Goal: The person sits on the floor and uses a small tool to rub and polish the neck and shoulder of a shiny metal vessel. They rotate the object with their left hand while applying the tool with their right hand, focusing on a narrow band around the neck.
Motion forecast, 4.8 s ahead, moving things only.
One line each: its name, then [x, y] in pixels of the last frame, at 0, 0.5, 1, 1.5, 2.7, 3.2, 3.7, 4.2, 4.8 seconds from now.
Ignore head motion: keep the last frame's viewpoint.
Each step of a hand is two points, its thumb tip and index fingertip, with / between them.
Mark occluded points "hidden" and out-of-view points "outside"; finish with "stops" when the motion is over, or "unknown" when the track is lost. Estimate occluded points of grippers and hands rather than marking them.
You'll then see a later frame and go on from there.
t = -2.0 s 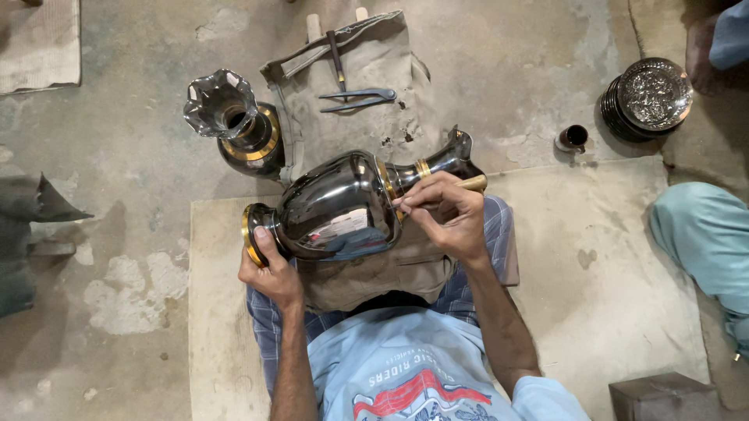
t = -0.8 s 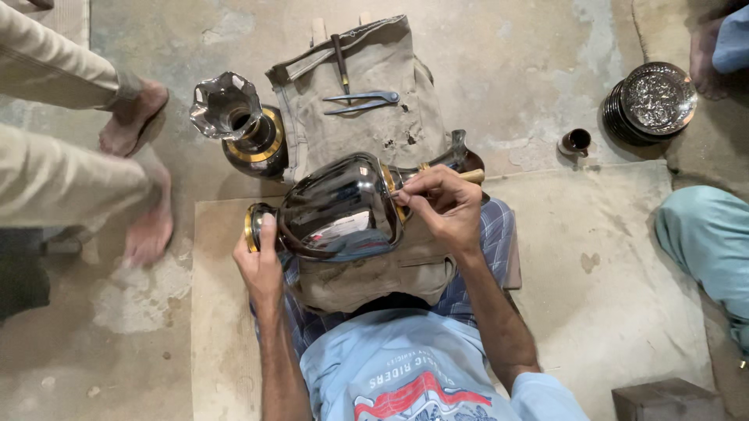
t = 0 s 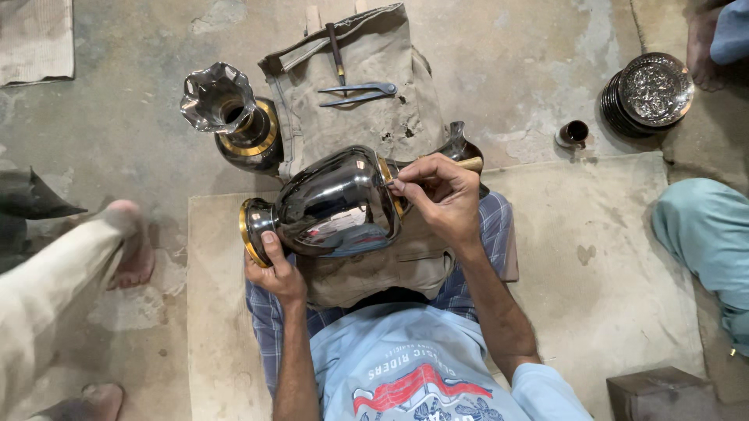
left hand: [267, 233]/[274, 232] [265, 234]/[271, 230] [265, 232]/[269, 227] [263, 230]/[269, 225] [260, 218]/[267, 216] [268, 236]/[271, 229] [268, 235]/[273, 232] [265, 235]/[271, 230] [262, 231]/[268, 228]
right hand: [402, 183]/[404, 176] [403, 188]/[405, 183] [406, 196]/[406, 190] [407, 202]/[408, 198] [404, 191]/[407, 187] [401, 185]/[404, 177] [404, 194]/[405, 189] [404, 201]/[406, 194] [403, 194]/[405, 188]

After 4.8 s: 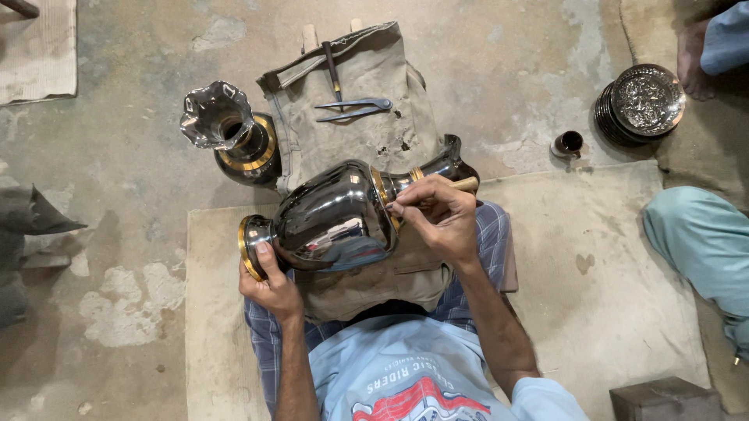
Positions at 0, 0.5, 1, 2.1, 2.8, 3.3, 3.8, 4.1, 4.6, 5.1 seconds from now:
thin wooden-handled hand tool: [433, 194] [435, 198] [433, 189] [433, 187] [436, 197] [437, 198] [437, 198] [439, 205] [430, 182] [428, 177]
left hand: [261, 245]/[267, 241] [260, 241]/[267, 239] [275, 252]/[270, 240] [268, 252]/[272, 245] [265, 249]/[270, 244] [264, 246]/[269, 240] [262, 241]/[269, 239] [260, 238]/[269, 239] [269, 249]/[267, 240] [268, 249]/[270, 242]
right hand: [400, 206]/[402, 201] [402, 212]/[403, 208] [401, 200]/[402, 195] [401, 200]/[402, 195] [403, 211]/[406, 207] [404, 211]/[405, 207] [404, 212]/[406, 207] [407, 220]/[409, 219] [399, 191]/[399, 186] [395, 185]/[397, 178]

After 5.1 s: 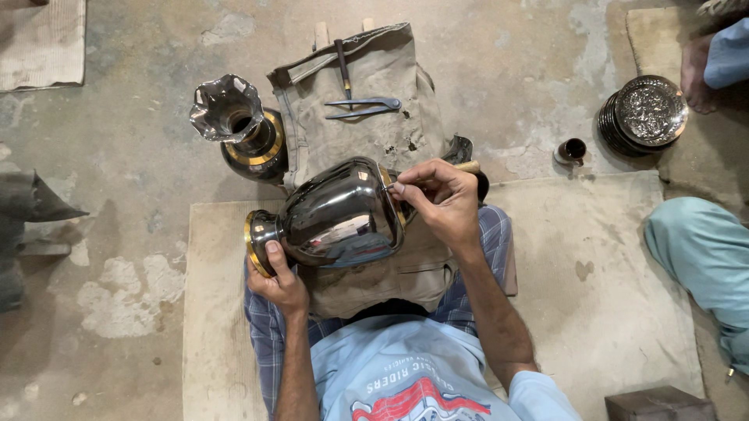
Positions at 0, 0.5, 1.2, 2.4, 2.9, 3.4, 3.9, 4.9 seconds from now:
thin wooden-handled hand tool: [434, 178] [436, 181] [441, 193] [441, 192] [442, 195] [443, 196] [433, 179] [430, 178]
left hand: [271, 244]/[273, 238] [270, 243]/[274, 238] [266, 239]/[272, 235] [265, 235]/[273, 234] [264, 232]/[272, 235] [262, 230]/[271, 233] [262, 229]/[270, 232] [268, 243]/[270, 237]
right hand: [401, 185]/[403, 177] [402, 191]/[403, 185] [406, 205]/[409, 201] [410, 205]/[410, 199] [410, 209]/[411, 204] [413, 209]/[412, 205] [402, 187]/[401, 178] [399, 185]/[399, 177]

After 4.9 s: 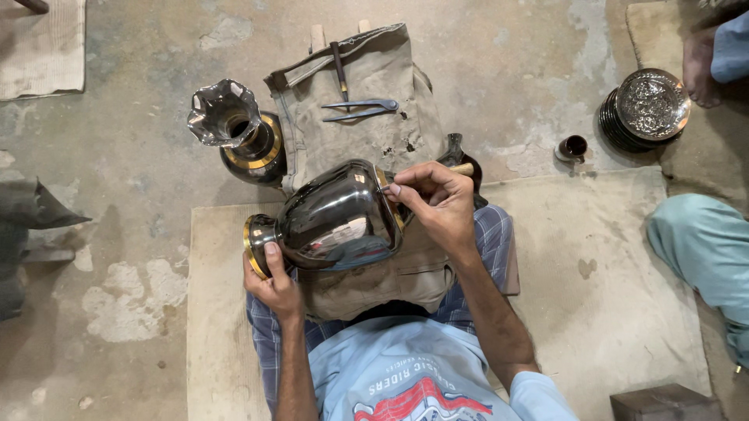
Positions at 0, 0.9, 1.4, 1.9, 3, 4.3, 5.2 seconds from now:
right hand: [397, 186]/[398, 178] [398, 187]/[398, 178] [400, 194]/[401, 188] [402, 200]/[405, 195] [399, 189]/[401, 183] [400, 198]/[403, 192] [403, 201]/[405, 197]

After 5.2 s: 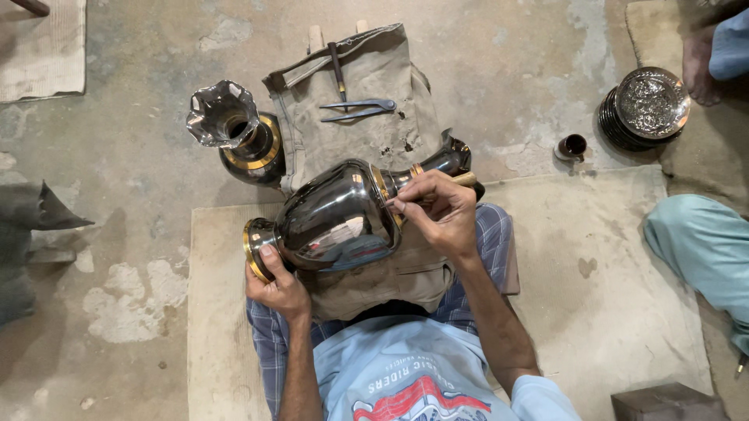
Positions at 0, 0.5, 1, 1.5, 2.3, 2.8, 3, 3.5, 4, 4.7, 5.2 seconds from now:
right hand: [401, 201]/[404, 197] [400, 203]/[403, 199] [401, 203]/[403, 199] [404, 206]/[406, 202] [396, 190]/[398, 182] [398, 196]/[400, 191] [398, 197]/[401, 191] [402, 204]/[402, 200] stops

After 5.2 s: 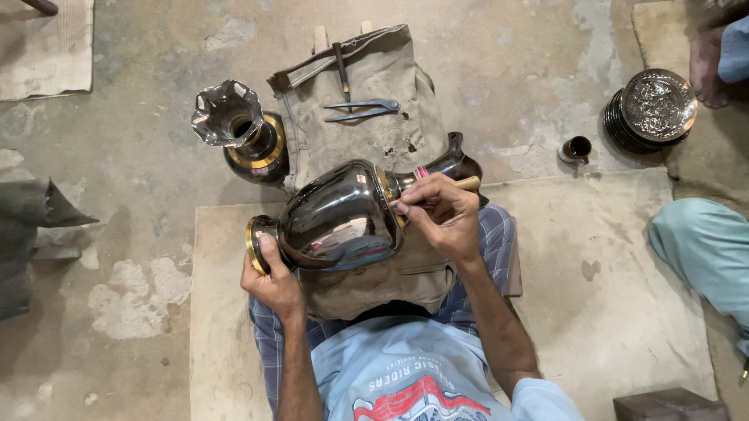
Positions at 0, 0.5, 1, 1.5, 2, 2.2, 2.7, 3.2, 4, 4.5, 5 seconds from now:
left hand: [264, 237]/[275, 236] [263, 232]/[273, 238] [278, 250]/[277, 241] [270, 248]/[272, 243] [269, 249]/[277, 243] [267, 247]/[277, 246] [265, 248]/[276, 245] [265, 245]/[275, 244] stops
right hand: [404, 205]/[407, 199] [406, 210]/[408, 207] [404, 199]/[405, 191] [399, 194]/[399, 184] [398, 193]/[398, 183] [399, 199]/[399, 192] [401, 204]/[401, 197] [402, 207]/[402, 200] stops

